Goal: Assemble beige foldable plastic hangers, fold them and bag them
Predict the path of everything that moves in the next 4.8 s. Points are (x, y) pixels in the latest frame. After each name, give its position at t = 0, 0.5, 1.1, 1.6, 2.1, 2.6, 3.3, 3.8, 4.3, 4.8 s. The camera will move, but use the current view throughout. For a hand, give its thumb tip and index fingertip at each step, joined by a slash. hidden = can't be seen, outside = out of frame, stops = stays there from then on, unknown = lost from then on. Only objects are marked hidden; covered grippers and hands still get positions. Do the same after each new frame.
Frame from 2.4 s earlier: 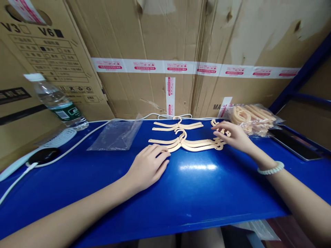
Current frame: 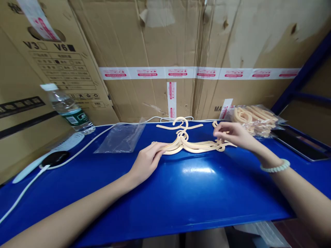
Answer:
beige plastic hanger: (181, 137) (180, 137) (176, 132) (173, 134) (174, 137) (176, 139) (174, 131) (175, 140) (182, 148) (183, 148)
beige hanger end clip: hidden (219, 129) (223, 125) (213, 121) (212, 129) (213, 131) (218, 127) (222, 142) (224, 149) (223, 149)
left hand: (164, 149)/(171, 146) (164, 147)/(168, 146) (162, 145)/(165, 144) (160, 145)/(162, 144) (160, 146)/(163, 144) (160, 146)/(164, 146) (161, 146)/(163, 143) (158, 147)/(160, 148) (162, 155)/(163, 158) (163, 154)/(161, 158)
right hand: (214, 135)/(216, 136) (219, 131)/(218, 131) (223, 118)/(222, 119) (208, 133)/(210, 131) (206, 136)/(208, 137) (205, 141)/(209, 139) (208, 134)/(209, 131) (223, 138)/(221, 139) (226, 150)/(228, 149) (225, 149)/(226, 148)

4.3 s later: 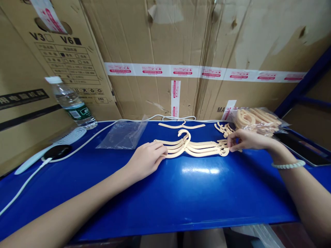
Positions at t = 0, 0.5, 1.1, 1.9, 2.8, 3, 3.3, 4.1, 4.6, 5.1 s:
beige plastic hanger: (183, 125) (183, 125) (183, 125) (183, 125) (183, 125) (183, 125) (183, 125) (183, 126) (184, 126) (197, 112)
left hand: (164, 154)/(165, 157) (165, 153)/(163, 157) (165, 152)/(165, 154) (165, 152)/(168, 152) (175, 167)/(178, 169) (175, 168)/(178, 170) (175, 168)/(179, 170) (176, 167)/(180, 171) (176, 166)/(180, 170) (167, 150)/(173, 151)
right hand: (228, 151)/(230, 150) (227, 151)/(228, 150) (227, 148)/(230, 147) (227, 150)/(230, 149) (222, 150)/(227, 150) (222, 156)/(224, 155) (221, 154)/(224, 155) (211, 128)/(207, 127) (203, 131)/(202, 131) (214, 126)/(216, 126)

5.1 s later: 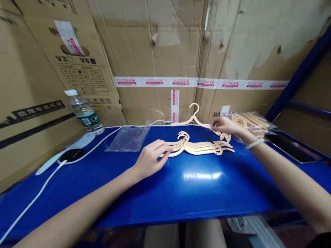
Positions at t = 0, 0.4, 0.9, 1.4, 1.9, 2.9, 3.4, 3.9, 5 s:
beige plastic hanger: (193, 118) (186, 133) (182, 144) (181, 144) stops
beige hanger end clip: hidden hidden hidden (222, 133) (220, 130) (214, 137) (213, 135) stops
left hand: (168, 151)/(173, 152) (167, 148)/(169, 137) (170, 154)/(176, 150) (169, 153)/(175, 149) (169, 151)/(175, 147) stops
right hand: (210, 130)/(212, 130) (206, 146)/(209, 146) (217, 136)/(216, 136) (223, 137)/(222, 140) (224, 125)/(224, 125) (210, 144)/(212, 145) (207, 145)/(210, 144) (209, 142)/(212, 142) (210, 141)/(211, 143)

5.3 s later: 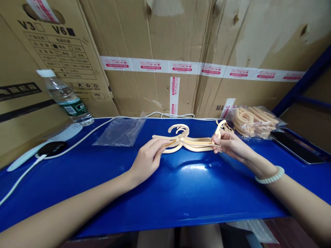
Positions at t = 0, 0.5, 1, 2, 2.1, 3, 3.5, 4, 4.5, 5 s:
beige plastic hanger: (182, 138) (180, 138) (178, 134) (182, 149) stops
beige hanger end clip: (218, 130) (218, 131) (221, 128) (227, 148) (226, 150) (225, 153) stops
black smartphone: (297, 147) (297, 147) (297, 147) (297, 147) (297, 147) (294, 145) (294, 145) (291, 143) (295, 146) (293, 145)
left hand: (164, 147)/(172, 144) (164, 146)/(172, 144) (164, 147)/(172, 143) (164, 154)/(164, 158) (163, 154)/(164, 159) (171, 156)/(172, 154) (170, 156)/(172, 153) (170, 156)/(172, 153) (170, 157)/(173, 155) (171, 157)/(173, 156)
right hand: (212, 140)/(216, 140) (212, 139)/(217, 140) (211, 139)/(217, 139) (230, 147)/(227, 144) (229, 150)/(227, 148) unknown

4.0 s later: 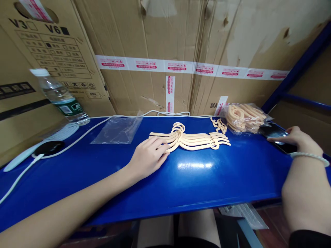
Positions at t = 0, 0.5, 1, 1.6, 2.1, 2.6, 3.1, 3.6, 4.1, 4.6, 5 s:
beige hanger end clip: (217, 145) (217, 145) (217, 145) (217, 145) (217, 145) (217, 145) (223, 143) (224, 148) stops
pile of beige hanger clips: (219, 125) (219, 125) (219, 125) (219, 125) (219, 125) (219, 125) (219, 125) (218, 123) (209, 123) stops
left hand: (168, 151)/(169, 148) (168, 151)/(170, 150) (168, 152)/(170, 151) (168, 152)/(170, 152) (168, 152)/(170, 152) (169, 151)/(174, 142) (162, 149)/(169, 138) stops
right hand: (267, 138)/(286, 131) (269, 138)/(288, 132) (269, 138)/(289, 132) (268, 138)/(287, 132) (268, 137)/(282, 136) (277, 115)/(289, 113) (190, 150)/(190, 133) (212, 123)/(218, 125) (209, 126)/(208, 122) (208, 120)/(203, 118) (202, 130)/(200, 121)

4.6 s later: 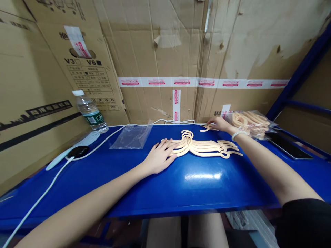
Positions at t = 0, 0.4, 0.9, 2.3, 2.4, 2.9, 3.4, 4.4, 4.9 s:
beige plastic hanger: (189, 150) (189, 150) (190, 143) (189, 141) (189, 141) (189, 141) (188, 141) (188, 141) (189, 137)
stack of beige plastic hangers: (189, 143) (189, 143) (190, 138) (188, 136) (188, 136) (188, 135) (188, 136) (187, 135) (189, 133)
left hand: (175, 154)/(177, 145) (175, 154)/(177, 144) (173, 148)/(176, 141) (178, 158)/(180, 150) (178, 157)/(179, 148) (178, 157)/(180, 148) (178, 158)/(183, 150) (177, 146)/(175, 150) (172, 138)/(172, 139)
right hand: (211, 127)/(207, 125) (206, 136)/(203, 128) (200, 146)/(198, 135) (209, 133)/(205, 131) (210, 133)/(205, 131) (210, 133)/(204, 132) (210, 133)/(204, 130) (193, 143)/(189, 133) (195, 142)/(193, 131)

